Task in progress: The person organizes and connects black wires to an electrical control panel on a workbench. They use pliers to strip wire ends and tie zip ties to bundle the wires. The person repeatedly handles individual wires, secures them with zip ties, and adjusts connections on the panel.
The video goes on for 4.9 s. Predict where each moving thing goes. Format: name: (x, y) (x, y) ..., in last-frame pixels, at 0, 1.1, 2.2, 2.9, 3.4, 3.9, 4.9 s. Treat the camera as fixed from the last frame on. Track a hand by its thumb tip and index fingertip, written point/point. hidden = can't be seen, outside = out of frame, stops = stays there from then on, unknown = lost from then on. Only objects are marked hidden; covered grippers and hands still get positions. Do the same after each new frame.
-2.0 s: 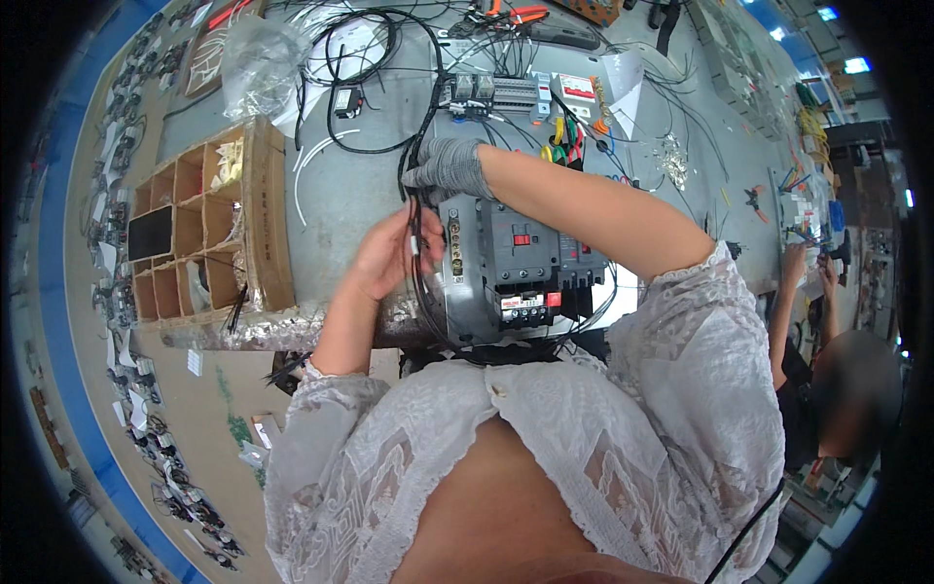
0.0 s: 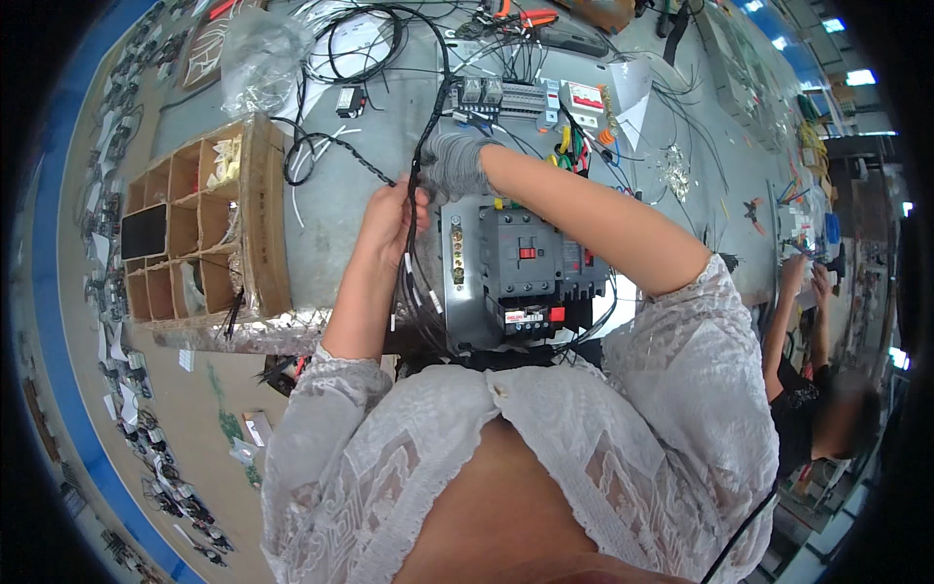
black spiral cable wrap: (314, 143) (354, 132) (364, 123) (316, 214) (461, 158) (303, 211) (336, 252)
left hand: (403, 173)/(419, 187) (407, 141)/(418, 149) (423, 180)/(405, 178) (425, 166)/(414, 142) (426, 143)/(426, 141) (426, 162)/(437, 178) (419, 155)/(430, 189)
right hand: (426, 190)/(428, 183) outside (464, 146)/(462, 132) (426, 192)/(413, 157) (409, 83)/(397, 72) (450, 186)/(449, 171) (431, 156)/(418, 129)

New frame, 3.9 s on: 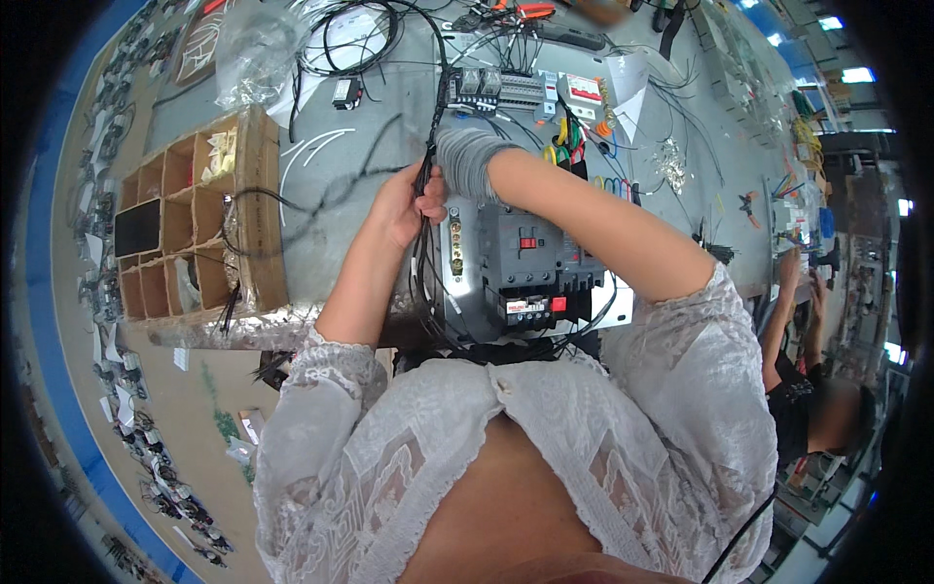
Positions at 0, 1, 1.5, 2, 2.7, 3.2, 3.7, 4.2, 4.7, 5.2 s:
black wire bundle: (425, 216) (410, 216) (405, 217) (419, 219) (425, 212) (411, 208) (422, 203) (413, 195) stops
black spiral cable wrap: (299, 204) (332, 246) (328, 253) (341, 237) (302, 136) (337, 162) (408, 131) (444, 103) (379, 107) (353, 129)
left hand: (423, 154)/(434, 170) (417, 146)/(428, 180) (408, 153)/(418, 181) (431, 150)/(423, 131) (421, 142)/(432, 154) (355, 161)/(340, 164) (438, 141)/(437, 141) (410, 105)/(401, 86) (382, 94)/(366, 84) (339, 94)/(351, 100)
right hand: (447, 177)/(446, 163) (428, 147)/(415, 120) (423, 150)/(403, 126) (402, 155)/(392, 141) (441, 169)/(444, 159) (448, 150)/(431, 141) (445, 162)/(431, 140) (419, 62)/(413, 51) (385, 67)/(376, 56) (444, 143)/(439, 128)

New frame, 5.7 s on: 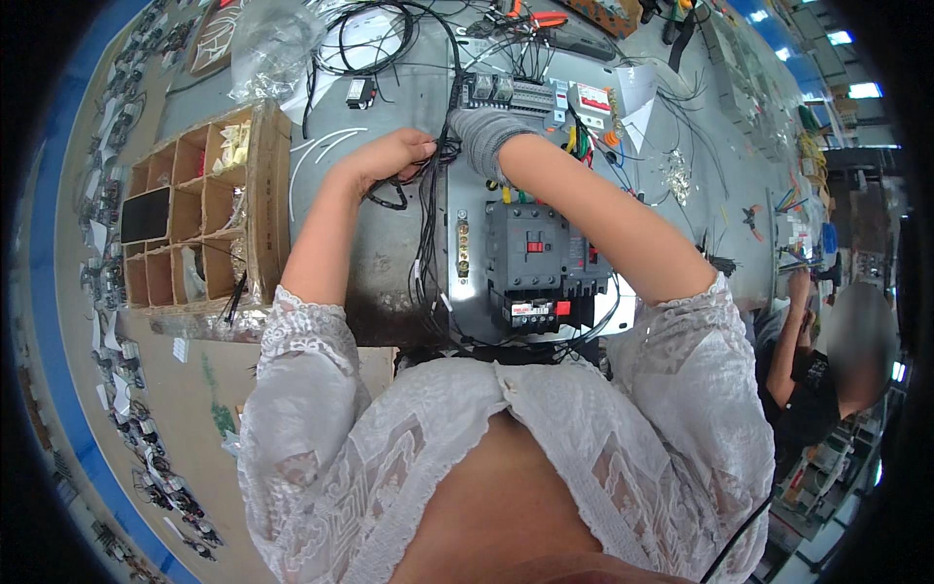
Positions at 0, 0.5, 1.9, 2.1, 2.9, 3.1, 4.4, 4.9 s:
black spiral cable wrap: (401, 178) (404, 189) (421, 171) (432, 158) (394, 108) (435, 165) (387, 99) (414, 165)
left hand: (435, 148)/(438, 158) (434, 150)/(441, 147) (440, 161)/(443, 164) (410, 124)/(419, 109) (393, 92)/(394, 97) (421, 156)/(421, 158) (387, 87)/(394, 75) (440, 142)/(446, 146)
right hand: (479, 157)/(465, 135) (476, 167)/(469, 149) (460, 170)/(461, 157) (476, 144)/(471, 136) (473, 167)/(455, 145) (461, 167)/(452, 135) (452, 165)/(453, 146) (451, 152)/(455, 145)

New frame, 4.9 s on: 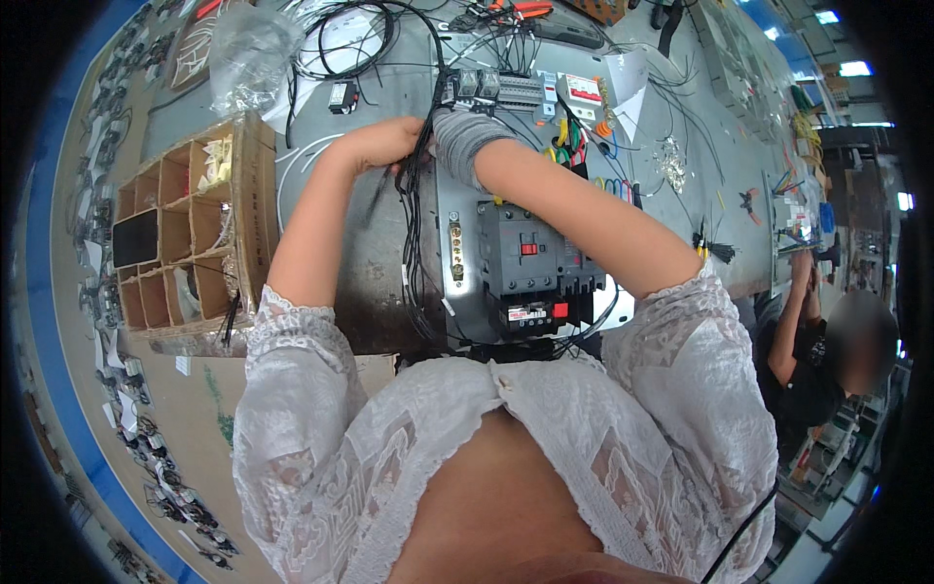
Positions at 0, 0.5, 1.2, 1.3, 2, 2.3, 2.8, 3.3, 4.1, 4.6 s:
black wire bundle: (410, 201) (409, 199) (393, 187) (402, 186) (416, 181) (404, 174) (406, 168) (405, 173) (391, 171) (361, 196)
black spiral cable wrap: (401, 168) (407, 171) (393, 156) (402, 160) (426, 156) (438, 145) (415, 22) (349, 45) (386, 81) (358, 89)
left hand: (426, 143)/(433, 146) (442, 127)/(445, 132) (428, 112)/(437, 123) (440, 119)/(445, 133) (467, 138)/(475, 149) (457, 126)/(461, 138) (422, 20)/(423, 6) (361, 28)/(369, 34) (397, 83)/(394, 93) (366, 90)/(361, 97)
right hand: (437, 152)/(442, 144) (490, 44)/(491, 32) (454, 109)/(439, 115) (454, 108)/(438, 113) (459, 136)/(470, 133) (480, 99)/(484, 92) outside (449, 104)/(441, 97) (428, 124)/(424, 120) (680, 223)/(687, 211)

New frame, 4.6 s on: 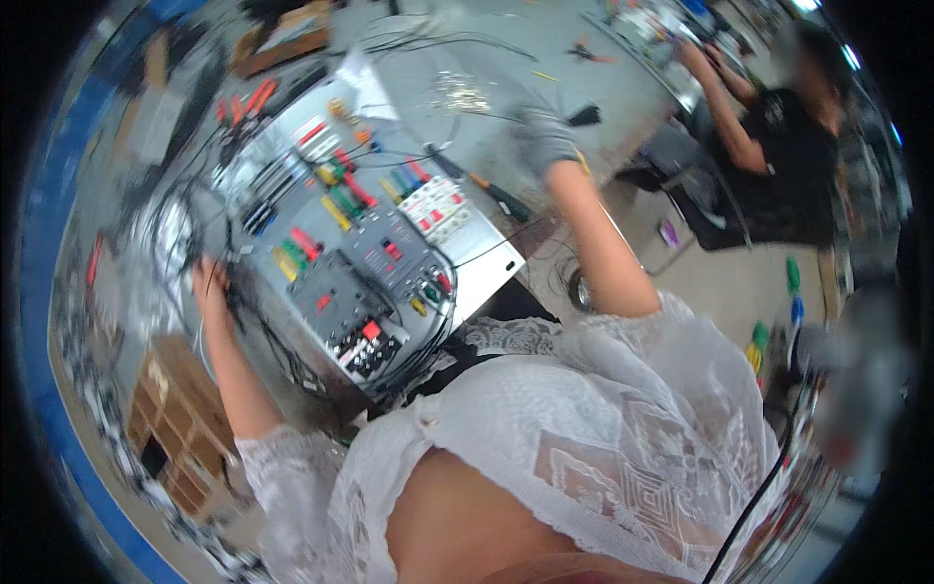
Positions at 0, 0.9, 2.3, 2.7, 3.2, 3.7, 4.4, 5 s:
black wire bundle: (263, 328) (265, 308) (248, 293) (247, 293) (251, 300) (251, 300) (249, 307) (238, 296)
black spiral cable wrap: (204, 263) (218, 248) (221, 225) (217, 224) (187, 250) (187, 281) (233, 235) (237, 285)
yellow-handled pliers: (578, 155) (487, 47) (228, 195) (289, 108) (574, 110) (554, 111) (502, 115) (502, 115)
left hand: (208, 259)/(211, 265) (223, 239)/(235, 238) (236, 221)/(238, 221) (231, 220)/(234, 218) (198, 244)/(201, 251) (194, 268)/(196, 271) (231, 244)/(228, 246) (243, 252)/(251, 249)
right hand: (500, 140)/(500, 124) (490, 66)/(490, 53) (272, 148)/(271, 144) (341, 95)/(351, 75) (573, 123)/(601, 122) (601, 127)/(624, 128) (282, 196)/(269, 195) (256, 237)/(248, 234)

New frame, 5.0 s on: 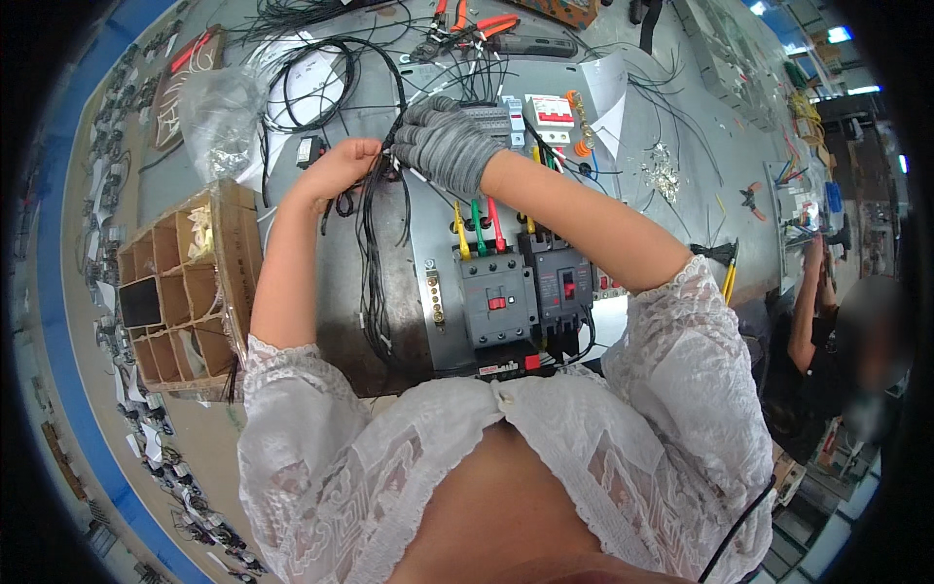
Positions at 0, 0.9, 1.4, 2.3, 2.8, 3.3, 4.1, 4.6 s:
black spiral cable wrap: (355, 190) (394, 161) (350, 92) (338, 197) (350, 192) (400, 114) (371, 145) (369, 167)
left hand: (385, 161)/(395, 164) (366, 138)/(379, 144) (352, 63)/(348, 43) (373, 172)/(371, 183) (386, 172)/(387, 184) (354, 129)/(362, 127) (350, 155)/(349, 142) (388, 177)/(382, 180)
right hand: (417, 160)/(408, 151) (422, 121)/(407, 112) (351, 61)/(342, 45) (407, 161)/(391, 149) (394, 164)/(384, 147) (428, 70)/(421, 64) (417, 147)/(402, 141) (402, 159)/(397, 145)

